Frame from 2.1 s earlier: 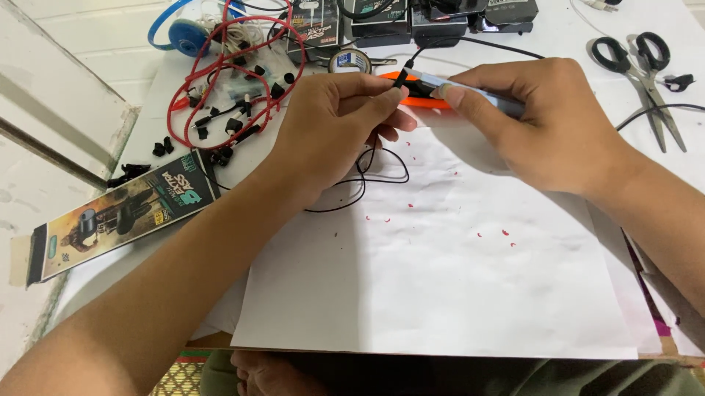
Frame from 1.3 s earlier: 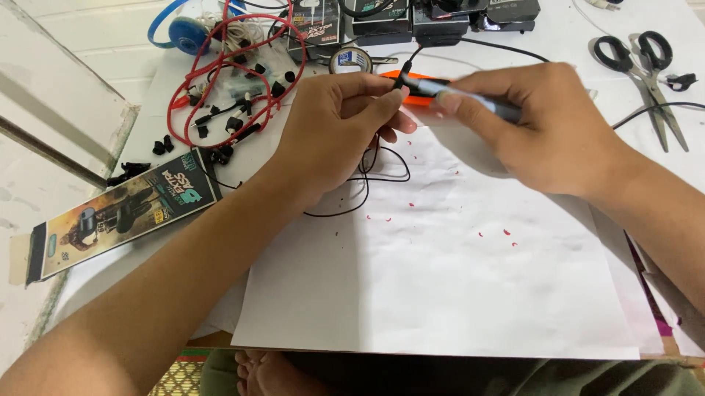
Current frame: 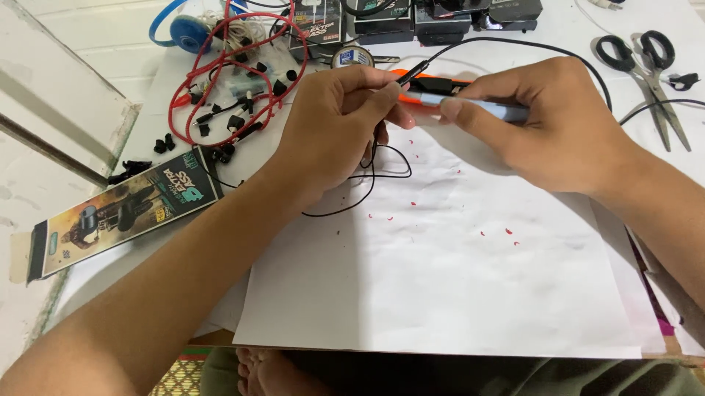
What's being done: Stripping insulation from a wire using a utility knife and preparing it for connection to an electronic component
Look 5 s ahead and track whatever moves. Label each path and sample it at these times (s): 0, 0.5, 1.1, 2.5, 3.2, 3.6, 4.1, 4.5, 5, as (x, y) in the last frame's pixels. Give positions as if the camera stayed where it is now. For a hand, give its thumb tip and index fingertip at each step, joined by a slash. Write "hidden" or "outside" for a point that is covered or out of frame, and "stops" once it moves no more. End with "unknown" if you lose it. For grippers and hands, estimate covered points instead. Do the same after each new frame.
light blue utility knife: (465, 106) (465, 94) (457, 101) (456, 106) (455, 110) (445, 106) (447, 103) (455, 116) (457, 113)
black earphone cable with inline remote board: (411, 75) (413, 77) (411, 85) (414, 99) (414, 96) (417, 84) (415, 80) (415, 66) (408, 74)
thin black earbud wires: (373, 178) (375, 177) (376, 177) (388, 181) (389, 176) (386, 171) (391, 169) (396, 168) (401, 177)
left hand: (396, 86)/(409, 89) (396, 89)/(406, 92) (396, 90)/(402, 103) (417, 112)/(412, 122) (414, 109)/(412, 123) (412, 106)/(413, 127) (418, 106)/(410, 119) (415, 76)/(421, 100) (413, 80)/(397, 135)
right hand: (452, 110)/(444, 123) (451, 89)/(452, 125) (443, 98)/(453, 136) (439, 111)/(419, 109) (442, 124)/(434, 93) (446, 103)/(434, 110) (442, 100)/(428, 120) (438, 111)/(430, 126) (433, 109)/(437, 122)

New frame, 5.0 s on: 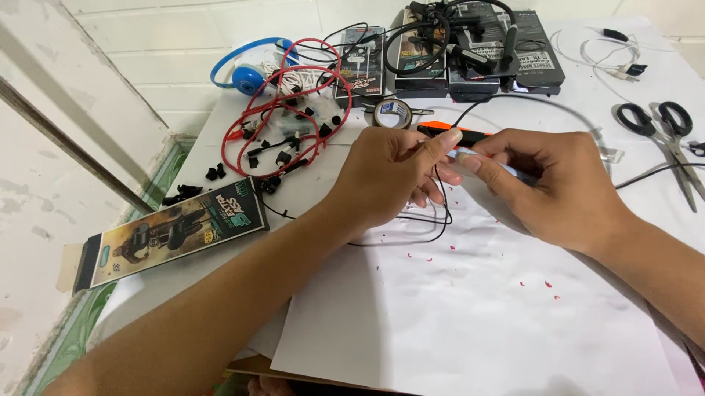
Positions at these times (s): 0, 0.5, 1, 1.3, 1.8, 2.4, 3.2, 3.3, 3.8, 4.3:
black earphone cable with inline remote board: (453, 130) (462, 140) (458, 139) (460, 142) (461, 146) (464, 150) (456, 146) stops
thin black earbud wires: (441, 221) (436, 222) (423, 221) (427, 222) (426, 220) (423, 226) stops
left hand: (457, 135)/(438, 182) (457, 144)/(445, 171) (455, 151)/(456, 159) (461, 149)/(434, 184) (461, 155)/(463, 163) (462, 154)/(449, 186) (465, 155)/(457, 167) (464, 156)/(455, 166) (463, 153)/(456, 178) (464, 153)/(449, 187)
right hand: (471, 161)/(473, 173) (470, 166)/(470, 176) (467, 168)/(462, 184) (471, 167)/(466, 173) (470, 172)/(459, 178) (477, 172)/(461, 161) (471, 173)/(456, 169) (474, 171)/(456, 170) (477, 170)/(461, 179) (475, 171)/(461, 172)

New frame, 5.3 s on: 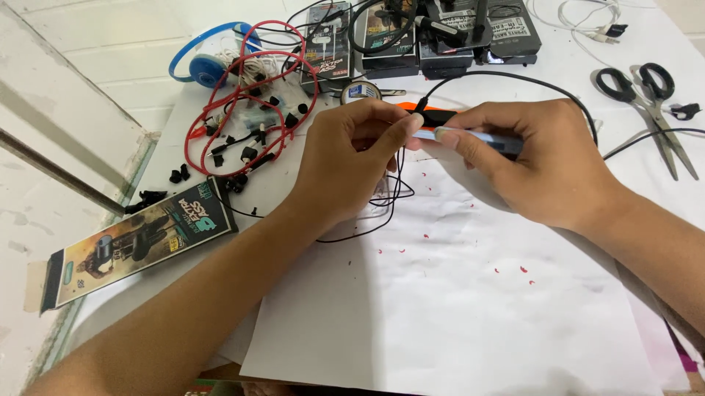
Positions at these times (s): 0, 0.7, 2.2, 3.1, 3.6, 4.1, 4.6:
light blue utility knife: (471, 137) (474, 120) (486, 135) (489, 140) (493, 139) (489, 141) (486, 142)
black earphone cable with inline remote board: (421, 108) (420, 117) (419, 144) (427, 152) stops
left hand: (418, 119)/(413, 130) (424, 127)/(417, 152) (423, 152)/(412, 146) (420, 154)/(414, 140) stops
right hand: (451, 133)/(443, 143) (462, 115)/(460, 118) (454, 130)/(467, 162) (459, 140)/(472, 158) (464, 138)/(478, 152) (459, 139)/(477, 152) (461, 143)/(466, 148)

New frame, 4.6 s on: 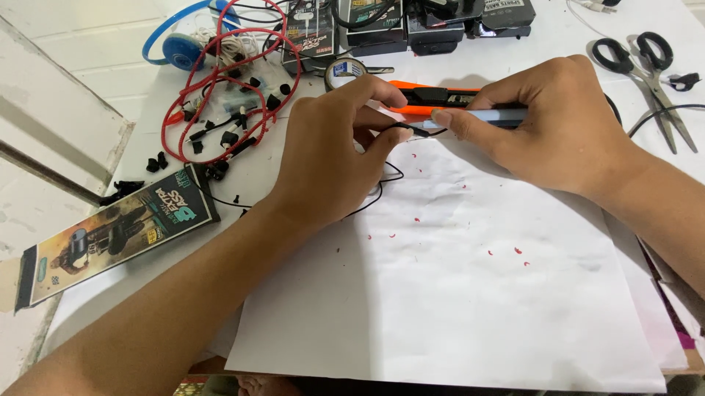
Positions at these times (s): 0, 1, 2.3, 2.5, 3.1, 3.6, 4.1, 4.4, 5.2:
light blue utility knife: (477, 117) (471, 124) (470, 104) (466, 102) (486, 143) (468, 174) stops
black earphone cable with inline remote board: (418, 131) (410, 121) (414, 118) (417, 118) (416, 99) (439, 105) (434, 102) (432, 102) (438, 112)
thin black earbud wires: (381, 181) (382, 180) (385, 178) (387, 182) (385, 175) (403, 169) (402, 167) stops
left hand: (404, 133)/(402, 111) (407, 134)/(407, 106) (409, 128)/(399, 119) (407, 134)/(400, 125) (396, 116)/(399, 114) (418, 116)/(418, 117) (432, 113)/(418, 97) (428, 114)/(414, 104) (435, 121)/(427, 104)
right hand: (450, 117)/(456, 123) (443, 122)/(450, 144) (455, 109)/(432, 107) (467, 90)/(433, 106) (443, 154)/(444, 153) (450, 95)/(444, 130) (467, 70)/(465, 122) outside/(544, 102) (468, 112)/(456, 139)

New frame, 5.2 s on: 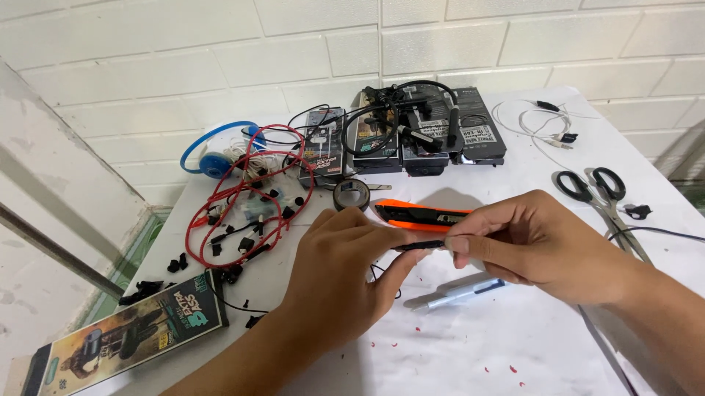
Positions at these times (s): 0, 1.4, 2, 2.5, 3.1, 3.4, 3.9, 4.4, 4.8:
black earphone cable with inline remote board: (427, 244) (426, 242) (428, 242) (426, 247) (411, 260) (410, 264) (416, 266) (421, 263) (428, 280)
thin black earbud wires: (394, 291) (397, 293) (396, 295) (396, 297) (379, 281) (383, 283) (399, 300) (398, 298) (385, 293)
left hand: (424, 255)/(417, 241) (416, 249)/(418, 233) (418, 248)/(421, 234) (414, 249)/(423, 241) (424, 265)/(421, 256) (421, 270)/(418, 264) (388, 286)/(415, 263) (420, 261)/(413, 264) (405, 238)/(398, 237)
right hand: (453, 244)/(444, 265) (444, 244)/(439, 266) (442, 252)/(433, 258) (445, 250)/(428, 255) (434, 263)/(423, 275) (435, 268)/(421, 270) (437, 267)/(425, 278) (432, 262)/(431, 285) (440, 282)/(429, 288)

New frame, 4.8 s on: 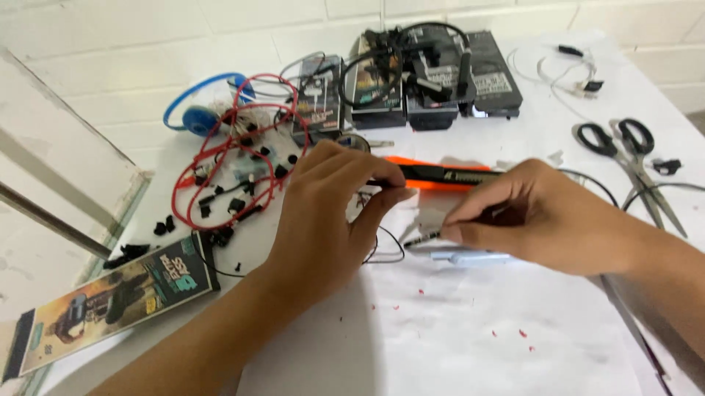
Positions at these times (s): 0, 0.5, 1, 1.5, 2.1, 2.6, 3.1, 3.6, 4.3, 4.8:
black earphone cable with inline remote board: (434, 235) (457, 248) (471, 233) (461, 230) (456, 234) (454, 230) (454, 225) (462, 233) (462, 221) (503, 183)
black plastic remote casing half: (388, 184) (404, 203) (442, 250) (454, 268) (438, 259) stops
thin black earbud wires: (388, 247) (384, 231) (394, 254) (394, 254) (394, 254) (381, 235) (383, 242) (387, 233) (397, 222) (371, 223)
left hand: (411, 187)/(403, 186) (443, 227)/(431, 207) (443, 255)/(455, 250) (453, 272)/(450, 257) (446, 289)/(422, 255) (407, 189)/(385, 194) (367, 209)/(420, 178) (423, 239)/(432, 206) (393, 261)/(409, 228) (403, 226)/(397, 207)
right hand: (447, 236)/(435, 243) (454, 232)/(441, 242) (461, 208)/(439, 211) (469, 207)/(439, 204) (461, 222)/(439, 210) (457, 211)/(445, 209) (455, 202)/(447, 210) (456, 210)/(445, 210) (461, 197)/(456, 203) (466, 194)/(461, 200)

